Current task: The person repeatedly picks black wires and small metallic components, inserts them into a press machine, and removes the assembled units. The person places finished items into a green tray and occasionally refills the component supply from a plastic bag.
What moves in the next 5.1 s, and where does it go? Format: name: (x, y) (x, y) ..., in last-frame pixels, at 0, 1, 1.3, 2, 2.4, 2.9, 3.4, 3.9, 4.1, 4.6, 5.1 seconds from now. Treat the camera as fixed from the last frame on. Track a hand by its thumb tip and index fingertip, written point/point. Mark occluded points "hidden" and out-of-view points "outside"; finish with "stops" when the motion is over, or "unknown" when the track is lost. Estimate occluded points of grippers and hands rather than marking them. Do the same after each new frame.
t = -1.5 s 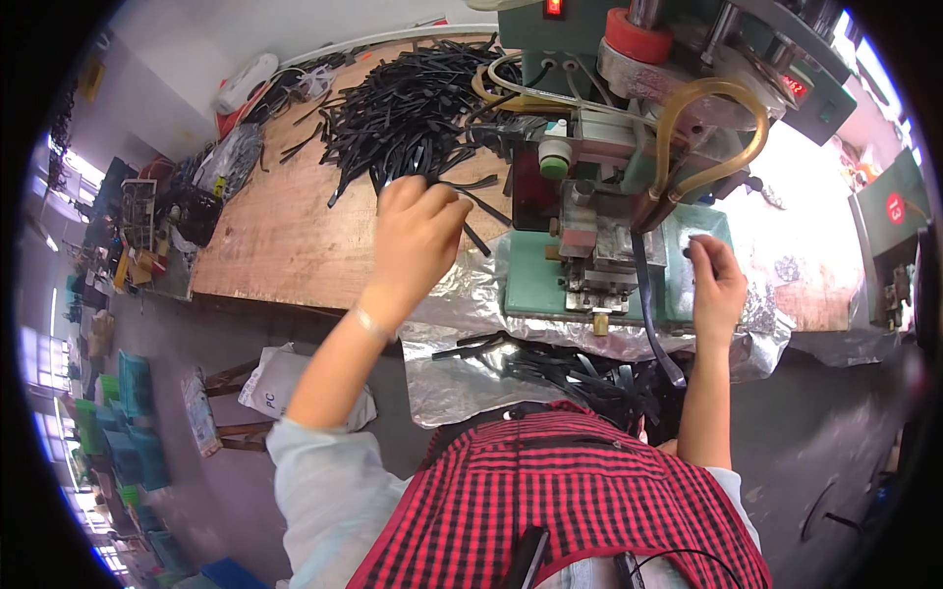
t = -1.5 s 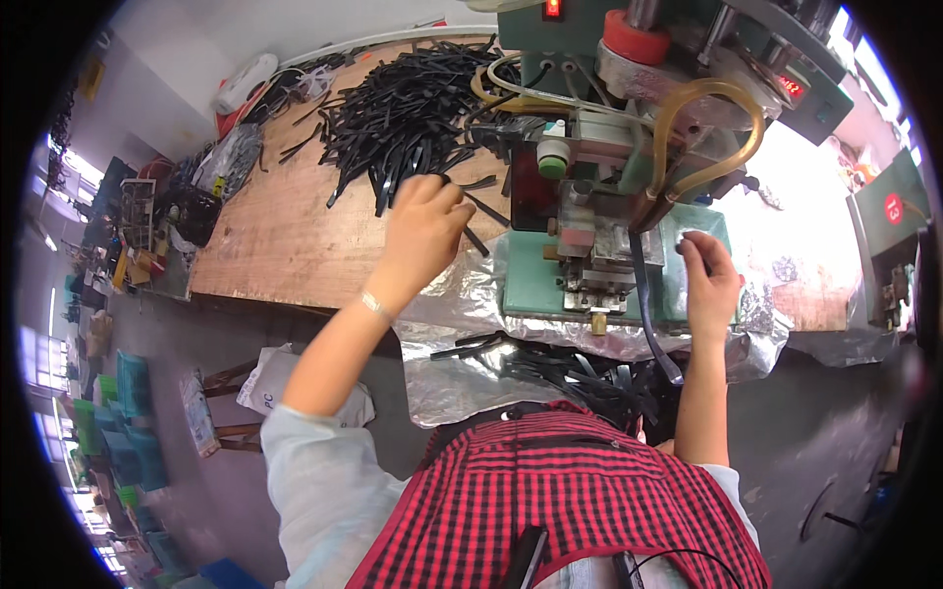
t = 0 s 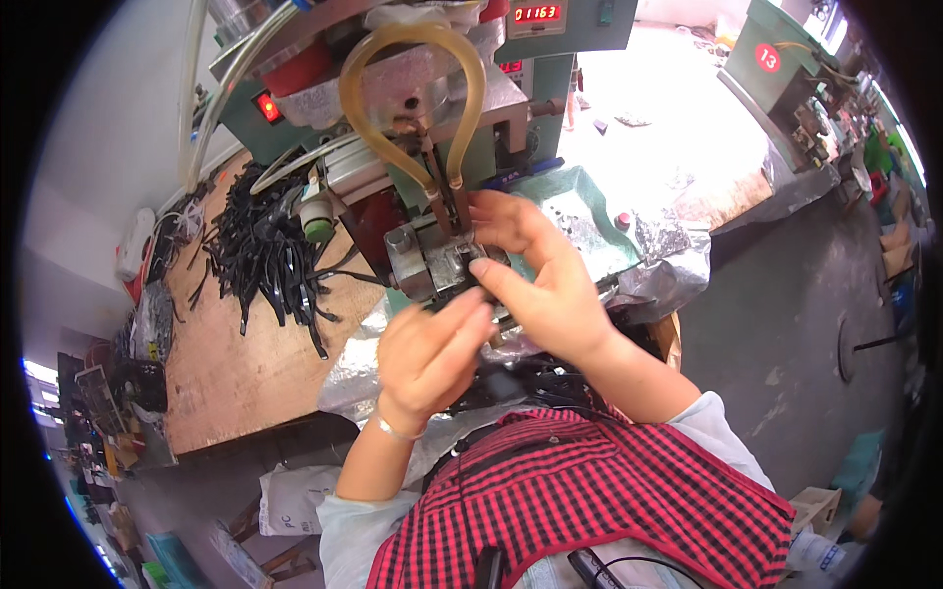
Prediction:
black plastic strip: (448, 296) (503, 325) (501, 322) (501, 322) (501, 322) (501, 322) hidden hidden hidden hidden hidden
black plastic strip: hidden hidden hidden hidden hidden (339, 292) (503, 322) stops
left hand: (479, 322)/(480, 307) (506, 309)/(502, 301) (496, 354)/(492, 334) (327, 281)/(330, 273) (273, 329)/(272, 328) (329, 296)/(331, 294) (509, 318)/(504, 318) (504, 344)/(504, 324) (399, 381)/(395, 365) (356, 313)/(356, 307) (292, 309)/(291, 304)
right hand: (479, 261)/(478, 197) (590, 248)/(592, 236) (588, 245)/(592, 242) (611, 244)/(609, 237) (614, 262)/(612, 252) (480, 240)/(491, 206) (580, 209)/(582, 173) (580, 240)/(581, 235) (599, 239)/(600, 231) (598, 247)/(595, 240) (589, 251)/(586, 240)

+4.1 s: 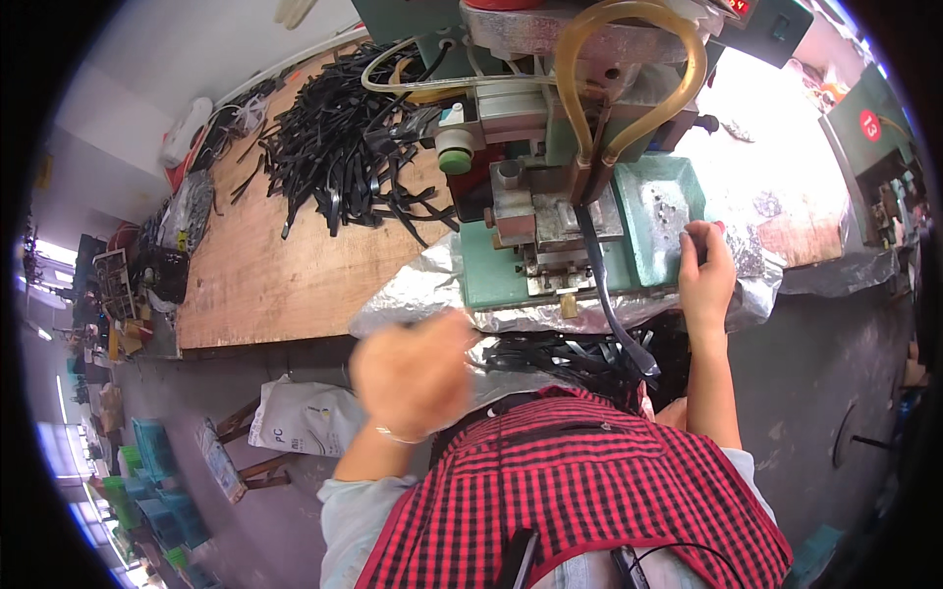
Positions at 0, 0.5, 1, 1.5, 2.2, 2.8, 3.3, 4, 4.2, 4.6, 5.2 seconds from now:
black plastic strip: (604, 302) (604, 302) (604, 302) (605, 272) hidden hidden hidden hidden hidden hidden hidden
black plastic strip: hidden hidden hidden (445, 219) (601, 296) (601, 293) (601, 293) (601, 293) hidden hidden hidden
black plastic strip: hidden hidden hidden hidden hidden hidden hidden (411, 213) (488, 261) (602, 296) (599, 296)
left hand: (459, 329)/(466, 312) (413, 242)/(414, 235) (345, 223)/(345, 217) (429, 229)/(420, 217) (593, 288)/(600, 281) (375, 229)/(373, 221) (388, 217)/(385, 210) (404, 216)/(408, 210) (519, 294)/(521, 281) (597, 303)/(600, 296) (417, 343)/(423, 336)
right hand: (686, 236)/(689, 229) (685, 244)/(684, 236) (683, 246)/(684, 234) (585, 196)/(605, 157) (671, 216)/(674, 212) (673, 209)/(671, 202) (716, 267)/(719, 258) (583, 198)/(603, 164) (585, 218)/(604, 162) (696, 212)/(703, 190) (677, 219)/(683, 217)

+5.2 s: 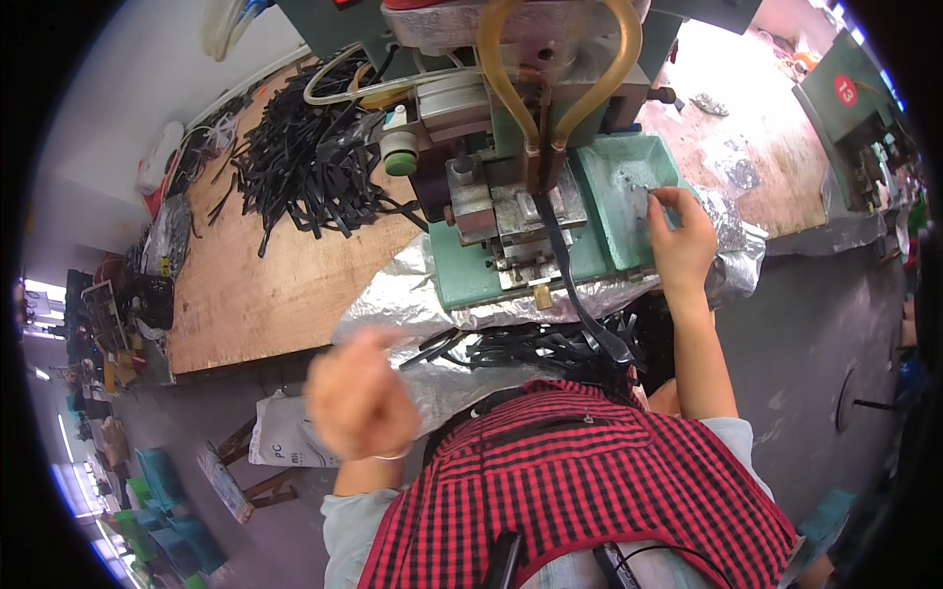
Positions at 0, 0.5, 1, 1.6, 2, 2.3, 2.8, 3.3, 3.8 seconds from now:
black plastic strip: hidden hidden hidden (430, 236) (570, 286) stops
left hand: (388, 348)/(390, 340) (390, 211)/(394, 197) (373, 213)/(373, 219) (410, 249)/(399, 239) (571, 288)/(570, 274) (566, 287)/(570, 274) (449, 309)/(450, 291) (391, 229)/(397, 218) (334, 223)/(336, 204)
right hand: (651, 200)/(656, 196) (678, 222)/(678, 213) (614, 192)/(611, 177) (543, 186)/(562, 137) (654, 169)/(653, 143) (649, 186)/(649, 176) (651, 211)/(655, 207) (673, 219)/(674, 209) (609, 196)/(606, 181)

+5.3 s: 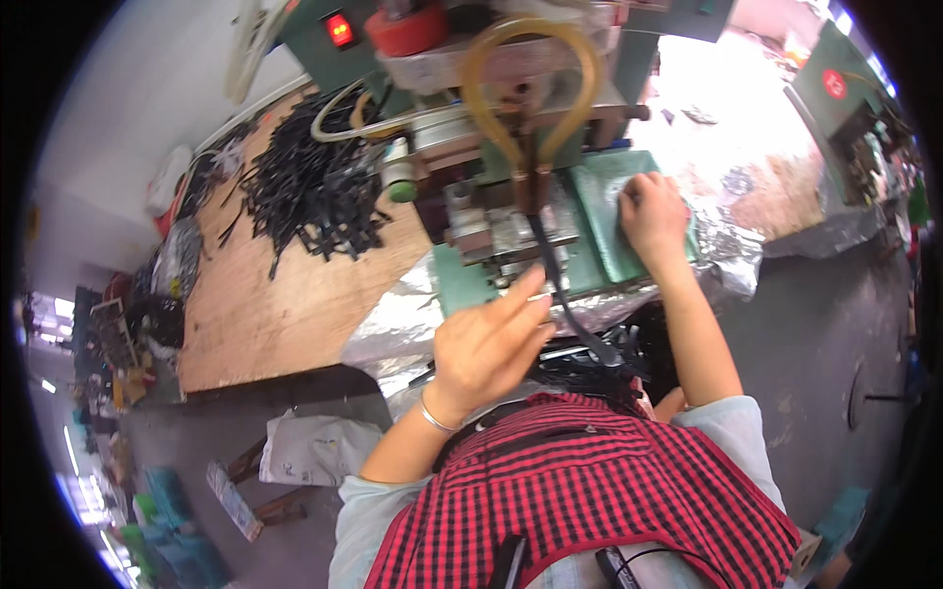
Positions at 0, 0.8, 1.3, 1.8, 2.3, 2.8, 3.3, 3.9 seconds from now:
black plastic strip: hidden hidden (325, 253) (322, 262) (566, 299) stops
left hand: (531, 324)/(542, 303) (361, 184)/(342, 183) (340, 242)/(334, 236) (343, 249)/(350, 254) (567, 284)/(566, 280) (481, 346)/(485, 335) (373, 229)/(373, 210) (523, 313)/(536, 314)
right hand: (626, 196)/(631, 195) (627, 207)/(628, 195) (617, 215)/(615, 202) (535, 217)/(558, 156) (659, 217)/(664, 190) (647, 239)/(652, 233) (637, 220)/(637, 208) (602, 213)/(601, 199)

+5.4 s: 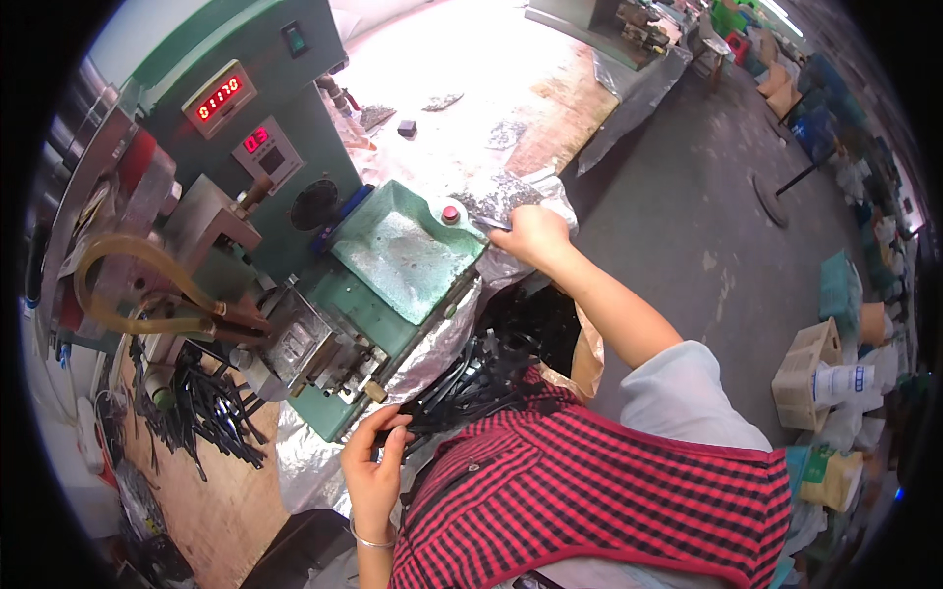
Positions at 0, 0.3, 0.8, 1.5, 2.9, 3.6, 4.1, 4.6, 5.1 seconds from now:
clear plastic bag of metal components: (508, 196) (494, 160) (478, 317) (432, 432) (467, 440) (473, 430) (473, 415) (458, 282) (455, 247)
dark metal cutting blade: (486, 222) (505, 224) (559, 230) (454, 381) (450, 414) hidden hidden hidden hidden
left hand: (402, 427)/(396, 406) (394, 427)/(393, 410) (496, 414)/(413, 315) (358, 405)/(413, 388) (469, 436)/(457, 416) (452, 413)/(454, 406) (467, 423)/(459, 392) (416, 267)/(421, 251) (399, 233)/(429, 217)
right hand: (489, 232)/(517, 232) (507, 153)/(510, 170) (529, 250)/(544, 276) (448, 410)/(446, 394) (458, 404)/(489, 395) (516, 347)/(512, 336) (463, 375)/(467, 369) (414, 236)/(421, 236) (421, 202)/(432, 208)

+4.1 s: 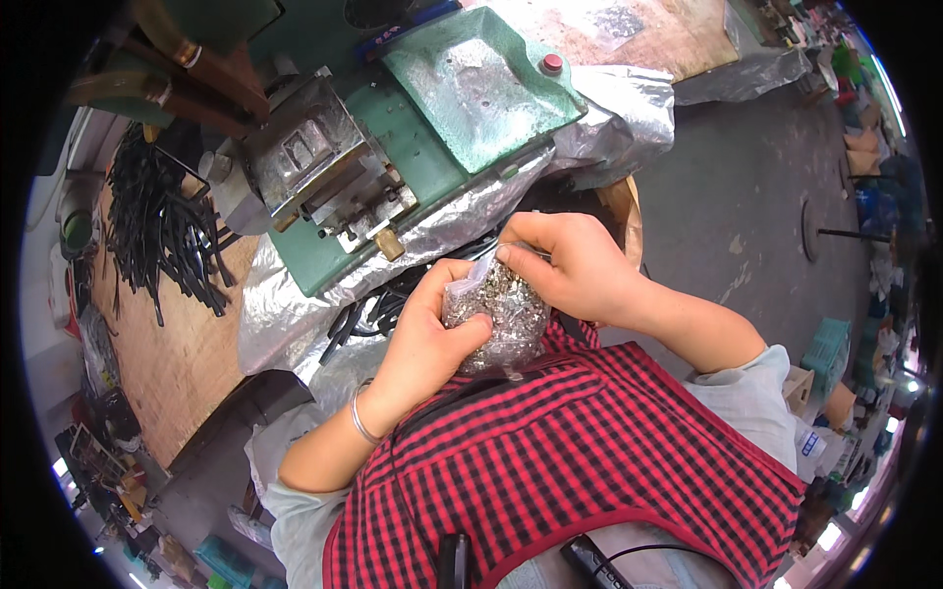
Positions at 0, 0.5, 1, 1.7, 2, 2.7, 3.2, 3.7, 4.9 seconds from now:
clear plastic bag of metal components: (498, 309) (529, 143) (533, 105) (535, 86) (539, 90) (523, 113) (478, 53) outside hidden
left hand: (488, 317)/(489, 275) (493, 105)/(500, 93) (479, 64)/(520, 61) (474, 47)/(515, 47) (477, 54)/(519, 52) (468, 47)/(487, 65) (408, 6)/(434, 2) (448, 13)/(423, 2) (248, 327)/(249, 315)
right hand: (505, 257)/(508, 251) (495, 74)/(501, 79) (512, 44)/(522, 56) (500, 23)/(500, 32) (506, 23)/(507, 35) (539, 74)/(538, 64) (498, 29)/(498, 24) outside (483, 13)/(484, 9)

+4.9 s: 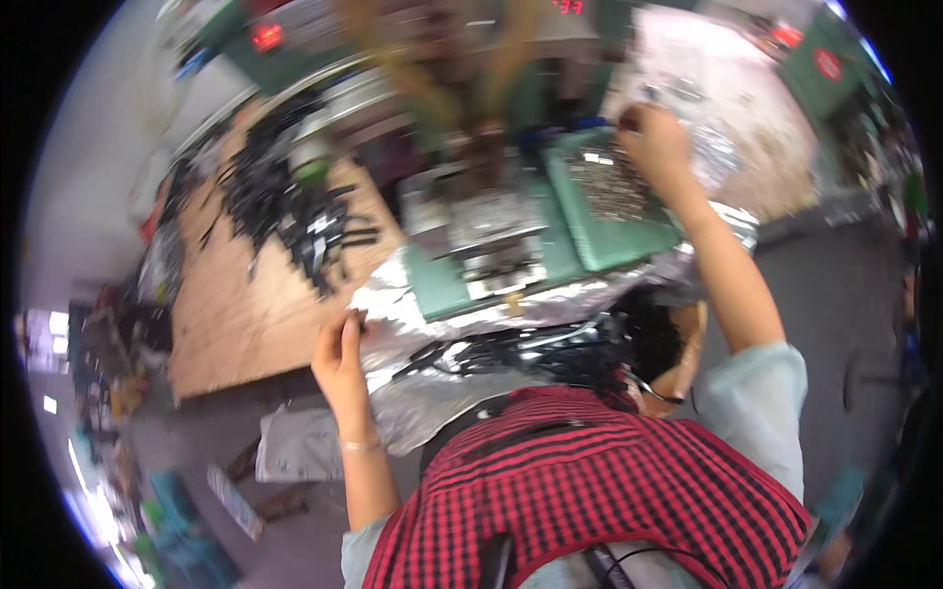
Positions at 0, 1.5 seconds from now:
left hand: (349, 321)/(352, 312) (538, 299)/(532, 298)
right hand: (623, 131)/(623, 127) (649, 182)/(648, 173)

